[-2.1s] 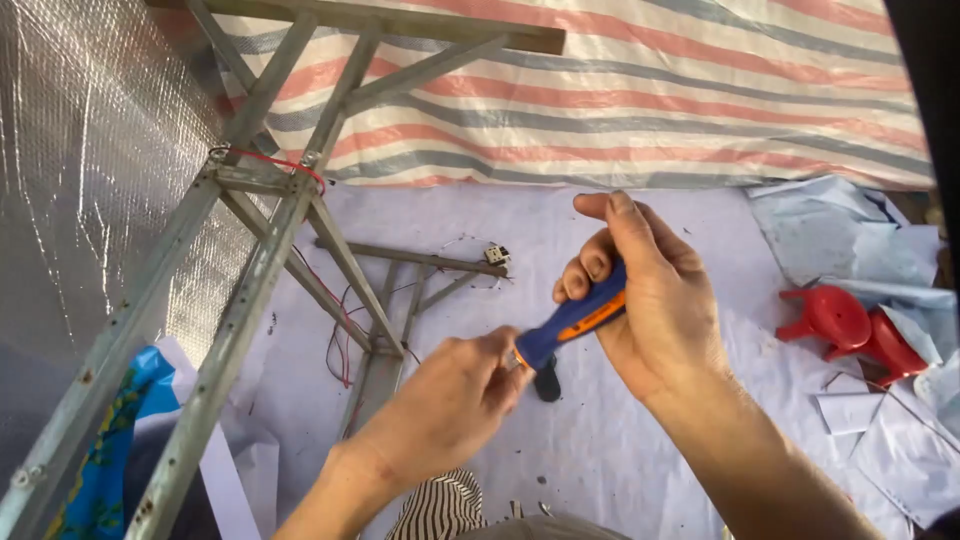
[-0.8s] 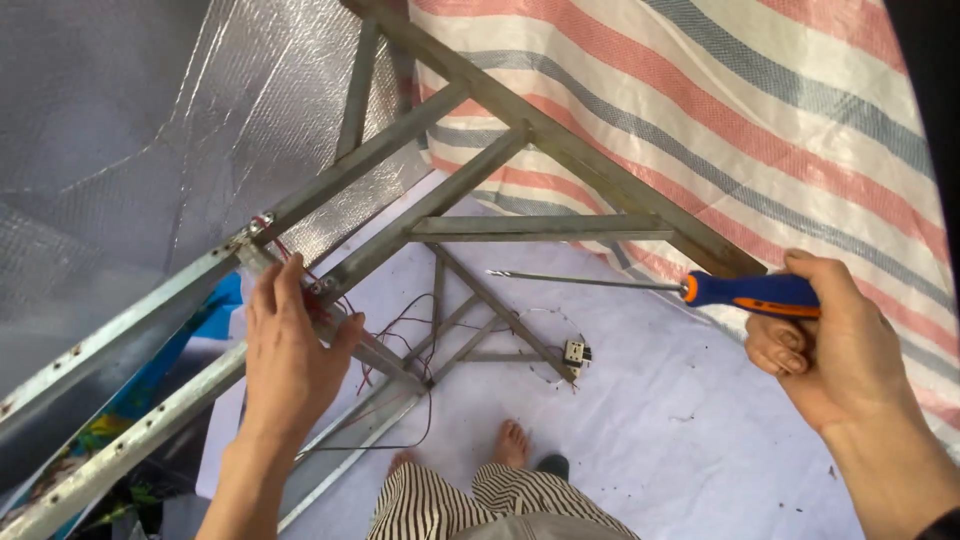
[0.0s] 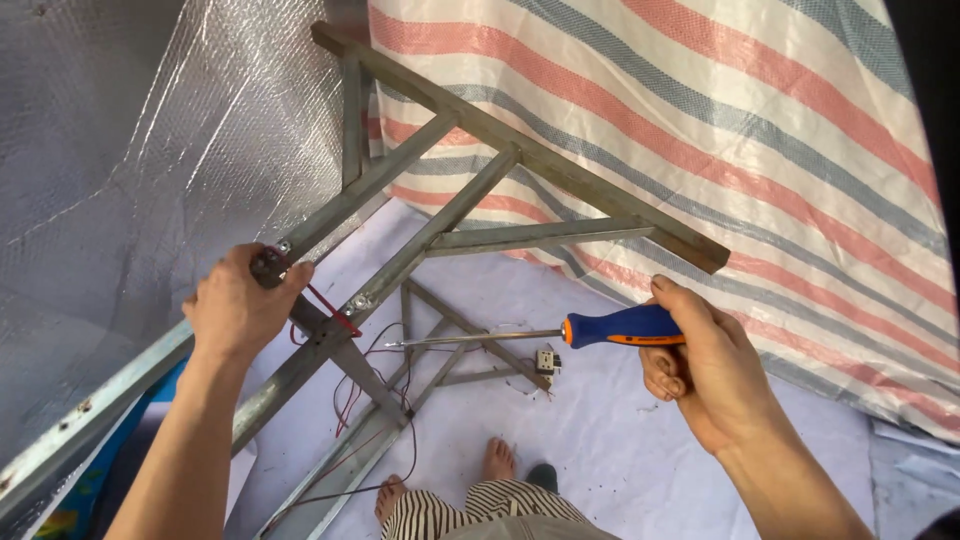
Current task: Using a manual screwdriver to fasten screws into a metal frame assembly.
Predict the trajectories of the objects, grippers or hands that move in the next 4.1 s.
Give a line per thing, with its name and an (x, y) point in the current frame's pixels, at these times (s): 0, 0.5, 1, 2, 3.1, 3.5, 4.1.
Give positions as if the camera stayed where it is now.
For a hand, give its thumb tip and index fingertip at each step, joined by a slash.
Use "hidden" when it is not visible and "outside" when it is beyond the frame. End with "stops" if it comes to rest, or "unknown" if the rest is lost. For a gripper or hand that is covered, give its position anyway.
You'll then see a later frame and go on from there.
blue and orange screwdriver: (585, 330) (499, 269) (456, 248) (420, 238) (379, 227) (359, 200) (377, 209)
left hand: (309, 269)/(269, 264) (342, 279)/(311, 246) (354, 310)/(325, 291) (364, 318)/(349, 297) stops
right hand: (661, 285)/(657, 334) (562, 213)/(548, 237) (498, 191)/(508, 214) (442, 189)/(460, 190) (380, 175)/(415, 145) (357, 89)/(401, 114) (373, 116)/(410, 129)

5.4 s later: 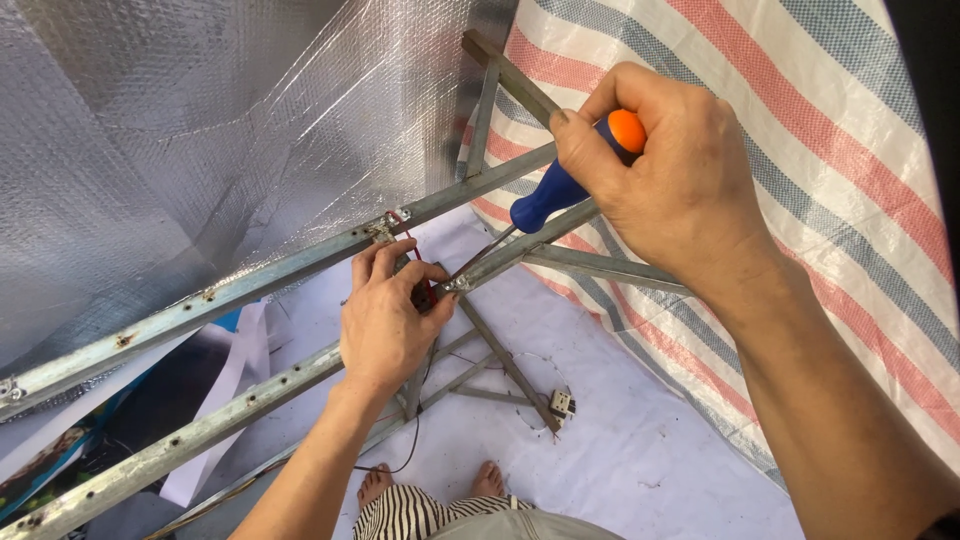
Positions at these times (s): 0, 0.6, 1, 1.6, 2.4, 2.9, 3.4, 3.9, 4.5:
blue and orange screwdriver: (533, 212) (531, 215) (502, 227) (503, 211) (476, 205) (453, 212) (471, 197) (453, 183) (444, 180)
right hand: (557, 125)/(589, 147) (550, 130)/(585, 151) (500, 189)/(501, 179) (511, 123)/(539, 150) (492, 140)/(498, 133) (451, 165)/(468, 108) (468, 134)/(481, 95) (470, 147)/(461, 74) (441, 112)/(461, 59)

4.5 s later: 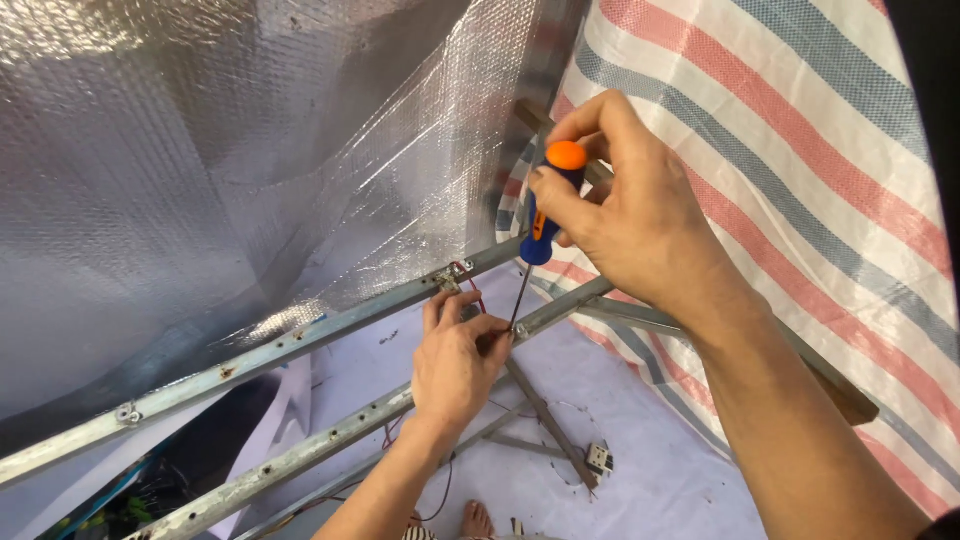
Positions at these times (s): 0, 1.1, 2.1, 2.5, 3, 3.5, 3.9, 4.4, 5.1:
blue and orange screwdriver: (537, 245) (577, 275) (547, 261) (556, 262) (573, 262) (574, 268) (578, 276) (576, 286) (640, 241)
right hand: (538, 188)/(559, 148) (548, 185)/(555, 195) (520, 230)/(527, 177) (535, 228)/(538, 177) (564, 204)/(574, 157) (552, 197)/(553, 190) (585, 235)/(550, 217) (572, 226)/(556, 195) (677, 144)/(685, 95)

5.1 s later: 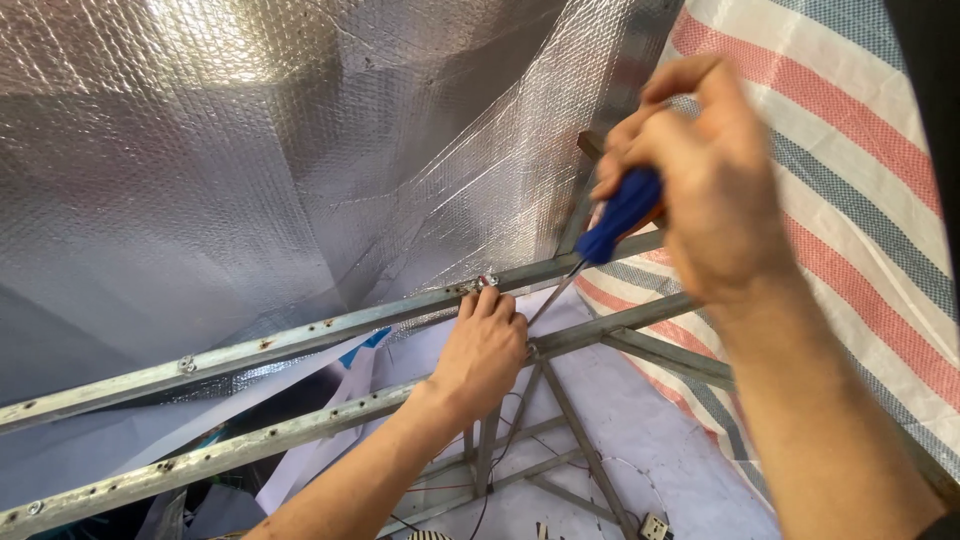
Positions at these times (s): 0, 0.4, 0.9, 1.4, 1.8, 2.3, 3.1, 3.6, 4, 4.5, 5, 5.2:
blue and orange screwdriver: (600, 241) (666, 245) (653, 254) (612, 271) (636, 274) (641, 274) (664, 280) (609, 284) (583, 296) (578, 281) stops
left hand: (520, 346)/(510, 330) (507, 341)/(501, 330) (511, 340)/(503, 330) (496, 377)/(505, 347) (501, 342)/(494, 340) (497, 349)/(492, 339) (501, 337)/(490, 330) (502, 340)/(502, 335) (506, 363)/(515, 344) (508, 368)/(516, 345) stops
right hand: (636, 143)/(644, 94) (729, 147)/(729, 95) (699, 155)/(687, 121) (642, 167)/(629, 142) (667, 173)/(650, 141) (669, 174)/(652, 148) (689, 175)/(677, 158) (632, 187)/(621, 169) (599, 207)/(583, 199) (603, 182)/(586, 172) (607, 175)/(592, 165) (608, 184)/(590, 170)

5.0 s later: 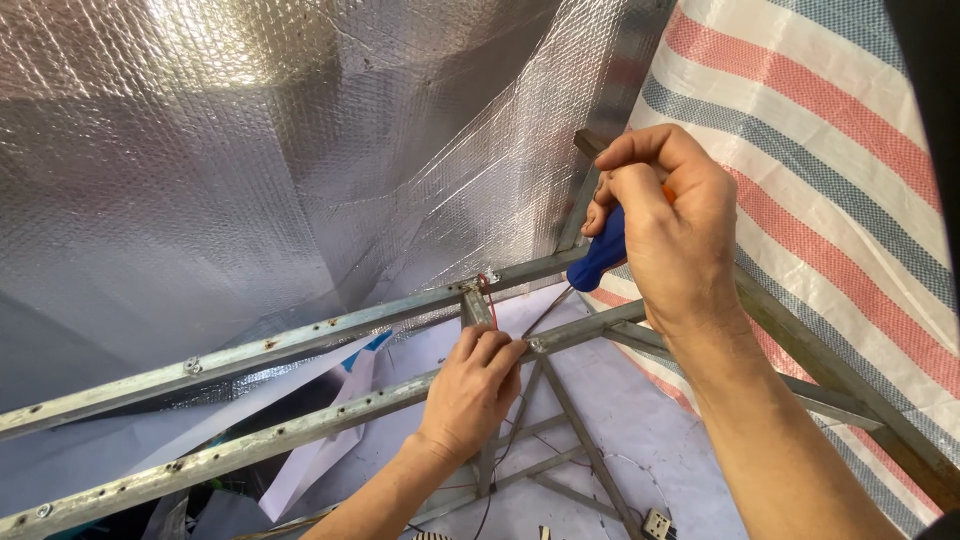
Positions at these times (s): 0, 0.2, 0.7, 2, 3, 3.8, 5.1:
blue and orange screwdriver: (586, 273) (587, 275) (589, 276) (593, 273) (601, 268) (594, 290) (643, 271)
right hand: (616, 176)/(601, 165) (616, 184)/(599, 170) (622, 184)/(602, 171) (624, 179)/(604, 166) (641, 172)/(620, 164) (633, 178)/(612, 170) (720, 182)/(710, 165)

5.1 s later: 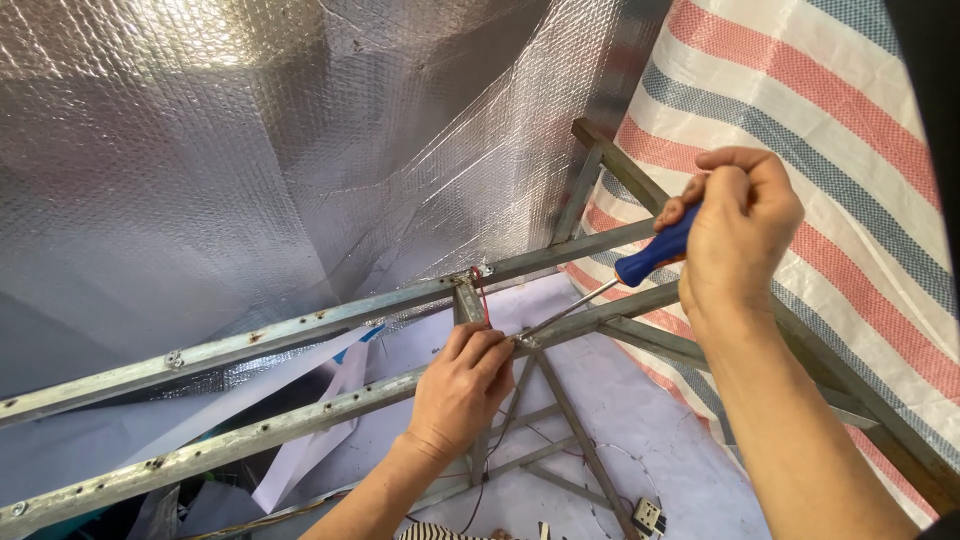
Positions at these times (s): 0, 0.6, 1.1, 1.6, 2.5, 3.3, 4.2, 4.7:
blue and orange screwdriver: (636, 267) (571, 262) (542, 265) (540, 258) (544, 253) (540, 262) (536, 257) (531, 262)
right hand: (715, 176)/(705, 159) (576, 155)/(586, 128) (508, 170)/(521, 176) (547, 209)/(532, 186) (514, 184)/(544, 179) (520, 190)/(540, 176) (531, 186)/(558, 161) (503, 192)/(523, 193)

